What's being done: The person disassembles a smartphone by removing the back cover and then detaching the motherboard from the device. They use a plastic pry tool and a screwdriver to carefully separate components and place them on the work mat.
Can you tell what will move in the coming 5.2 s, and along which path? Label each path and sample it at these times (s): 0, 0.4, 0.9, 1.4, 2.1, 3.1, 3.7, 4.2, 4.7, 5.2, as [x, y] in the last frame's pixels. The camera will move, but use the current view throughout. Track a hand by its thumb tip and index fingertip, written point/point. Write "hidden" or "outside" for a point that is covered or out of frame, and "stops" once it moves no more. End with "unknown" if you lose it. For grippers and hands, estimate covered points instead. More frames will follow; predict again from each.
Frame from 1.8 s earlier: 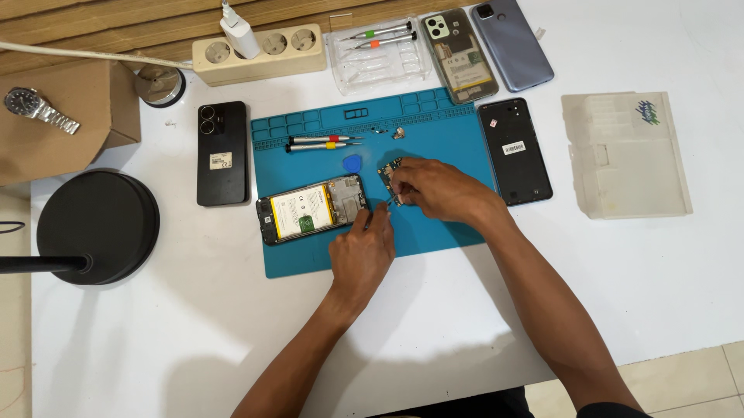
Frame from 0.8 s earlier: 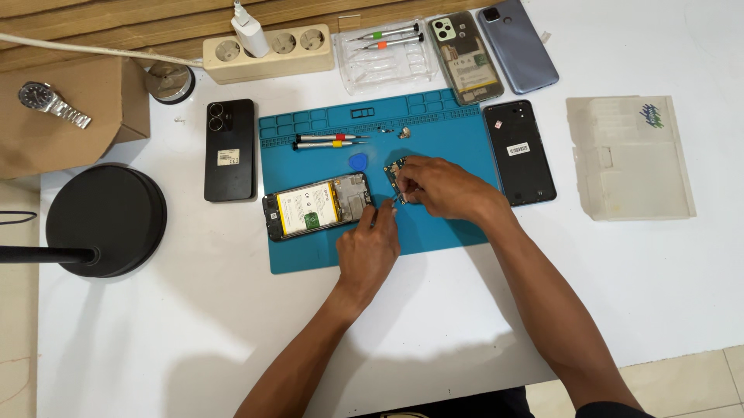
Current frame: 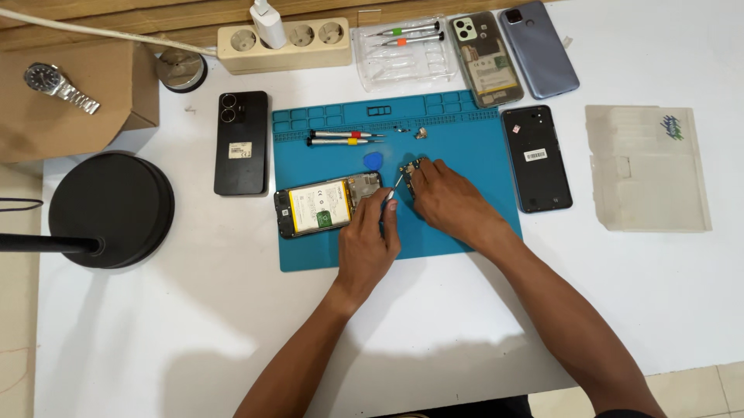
phone motherboard: [414, 176] [419, 178] [415, 173] [416, 174] [415, 175] [428, 161] stops
screwdriver with blue band: [387, 201] [386, 198] [387, 198] [384, 196] [393, 222] [358, 232] stops
left hand: [394, 205]/[389, 191] [392, 203]/[386, 189] [395, 202]/[389, 189] [404, 204]/[386, 185] [385, 229]/[394, 212] [431, 181]/[432, 153] [421, 176]/[425, 151] stops
right hand: [423, 199]/[423, 181] [423, 201]/[421, 189] [417, 200]/[423, 184] [418, 199]/[428, 185] [415, 193]/[417, 186] [428, 171]/[430, 169] [420, 175]/[420, 161] [423, 166]/[425, 160] [419, 176]/[420, 151] [422, 167]/[423, 156]

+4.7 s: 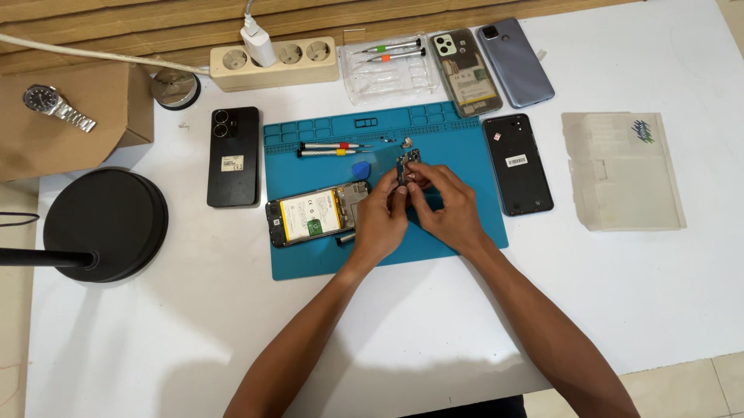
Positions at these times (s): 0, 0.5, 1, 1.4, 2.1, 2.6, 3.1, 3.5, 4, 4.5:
small metal shield piece: hidden hidden hidden hidden hidden [433, 168] [450, 153] [454, 138] [455, 144] [456, 150]
right hand: [408, 184]/[407, 161] [410, 176]/[411, 166] [415, 170]/[415, 166] [418, 168]/[421, 163] [425, 164]/[427, 165] [431, 161]/[430, 162] [450, 148]/[442, 151] [455, 139]/[458, 133] [445, 152]/[444, 141] [411, 176]/[409, 163]

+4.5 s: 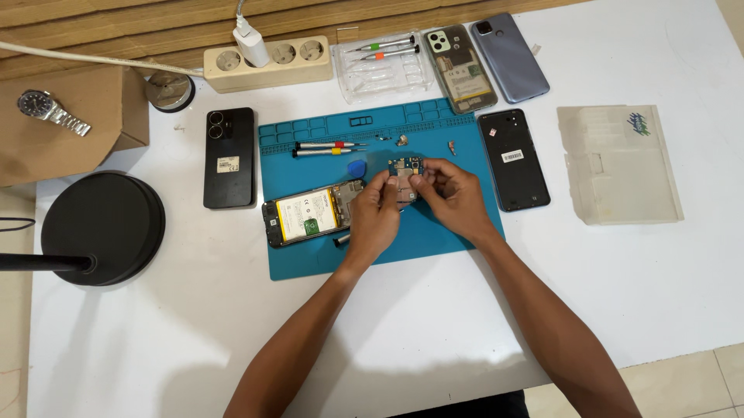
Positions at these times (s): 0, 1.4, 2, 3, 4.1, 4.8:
phone motherboard: [406, 179] [413, 195] [414, 193] [411, 192] stops
left hand: [397, 177]/[406, 173] [329, 178]/[338, 165] [333, 151]/[329, 147] [392, 207]/[400, 183] [387, 217]/[393, 200] [386, 218]/[394, 202]
right hand: [408, 174]/[405, 161] [416, 181]/[414, 167] [406, 223]/[414, 169] [405, 218]/[409, 169] [402, 222]/[398, 195] [402, 223]/[396, 199]

